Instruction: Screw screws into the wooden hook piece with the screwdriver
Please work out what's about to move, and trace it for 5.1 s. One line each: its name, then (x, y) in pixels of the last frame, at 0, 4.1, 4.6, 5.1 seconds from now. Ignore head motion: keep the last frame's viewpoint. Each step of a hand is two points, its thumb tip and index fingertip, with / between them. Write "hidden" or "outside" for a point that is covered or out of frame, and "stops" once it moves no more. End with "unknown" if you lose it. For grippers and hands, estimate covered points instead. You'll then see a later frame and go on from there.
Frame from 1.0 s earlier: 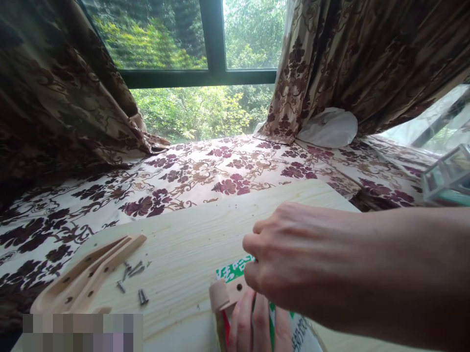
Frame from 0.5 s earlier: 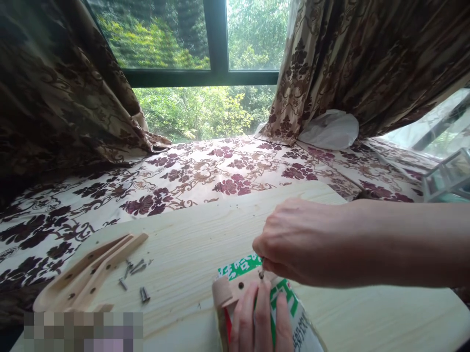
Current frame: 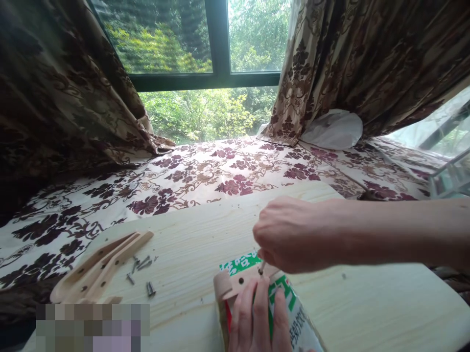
black-handled screwdriver: (263, 263) hidden hidden (313, 257)

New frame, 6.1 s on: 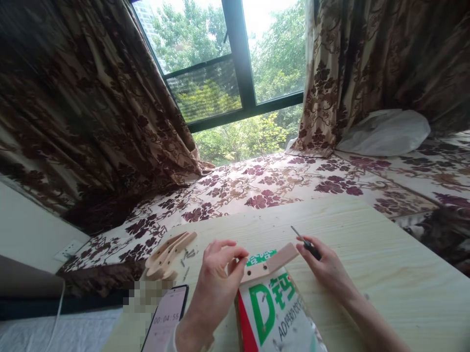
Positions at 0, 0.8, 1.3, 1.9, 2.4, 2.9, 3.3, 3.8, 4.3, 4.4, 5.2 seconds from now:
black-handled screwdriver: (308, 244) (307, 246) (306, 246) (308, 247) (309, 247) (309, 246) (308, 247) (303, 281) (267, 269) (267, 270) (263, 269)
wooden hook piece: (268, 266) (267, 266) (266, 267) (268, 267) (268, 268) (267, 268) (269, 266) (268, 266) (263, 271) (264, 271) (259, 272)
small metal screw: hidden hidden hidden (250, 247) (251, 249) (242, 241) (249, 272) hidden hidden hidden hidden
left hand: (244, 257)/(249, 257) (243, 240)/(246, 245) unknown
right hand: (299, 244)/(297, 240) (299, 246)/(296, 244) (298, 247)/(294, 246) (299, 247)/(295, 246) (300, 247)/(297, 246) (300, 246)/(297, 246) (299, 247)/(297, 246) (308, 287)/(295, 279) (274, 274)/(264, 275) (275, 275)/(265, 278) (266, 270)/(268, 278)

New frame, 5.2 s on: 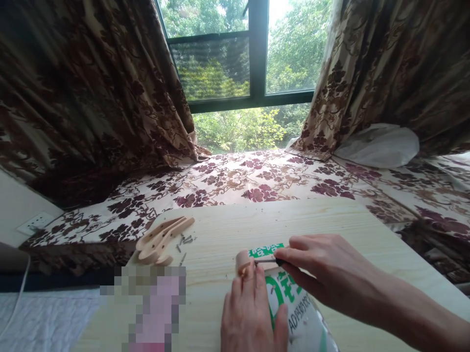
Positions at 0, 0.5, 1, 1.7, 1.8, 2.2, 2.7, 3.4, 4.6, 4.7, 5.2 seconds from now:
black-handled screwdriver: (278, 261) (266, 251) (255, 254) (255, 259) (255, 261) (255, 248) (255, 255) (258, 247) stops
left hand: (275, 305)/(260, 263) (270, 295)/(260, 263) (263, 289)/(259, 262) (262, 288)/(260, 262) (263, 288)/(260, 262) (264, 290)/(260, 264) (264, 288)/(261, 261) stops
right hand: (283, 263)/(281, 271) (278, 250)/(289, 262) (264, 250)/(272, 262) (258, 250)/(265, 260) (257, 248)/(262, 259) (265, 236)/(269, 249) (261, 243)/(266, 252) (264, 240)/(271, 247) (267, 240)/(270, 243) (267, 237)/(267, 246) (267, 243)/(266, 250)

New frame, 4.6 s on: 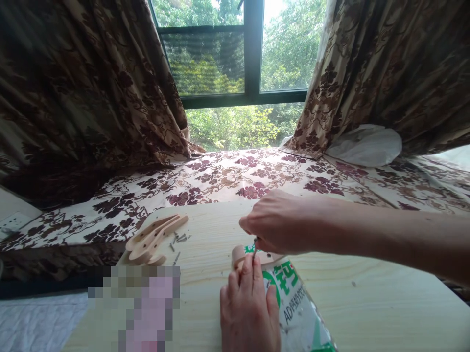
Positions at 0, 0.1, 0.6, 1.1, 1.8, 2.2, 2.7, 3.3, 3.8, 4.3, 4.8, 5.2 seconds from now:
black-handled screwdriver: (256, 243) (254, 242) (255, 245) (254, 240) (252, 241) (253, 237) (253, 242) (255, 238) (253, 242) (251, 242) (250, 239) (254, 234)
right hand: (264, 236)/(267, 238) (264, 232)/(264, 241) (265, 239)/(263, 245) (261, 231)/(263, 238) (260, 230)/(262, 240) (261, 230)/(264, 235) (260, 237)/(265, 243) (259, 230)/(262, 236) (260, 235)/(263, 241) (259, 234)/(264, 244) (258, 230)/(262, 243) (258, 235)/(257, 232)

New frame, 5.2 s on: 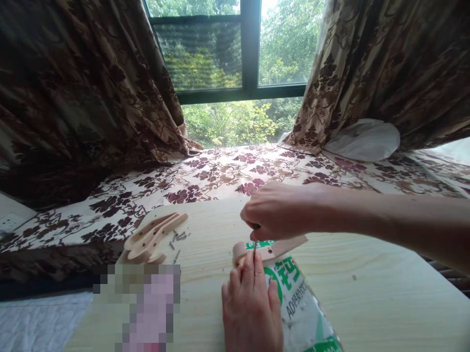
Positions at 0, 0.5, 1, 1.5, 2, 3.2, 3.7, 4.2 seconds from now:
black-handled screwdriver: (256, 231) (262, 230) (260, 229) (284, 213) (279, 212) stops
wooden hook piece: (269, 251) (269, 254) (278, 245) (285, 238) stops
right hand: (259, 232)/(258, 229) (260, 229)/(257, 226) (258, 228)/(264, 231) (280, 209)/(287, 214) (272, 209)/(283, 213) (271, 213)/(277, 215) stops

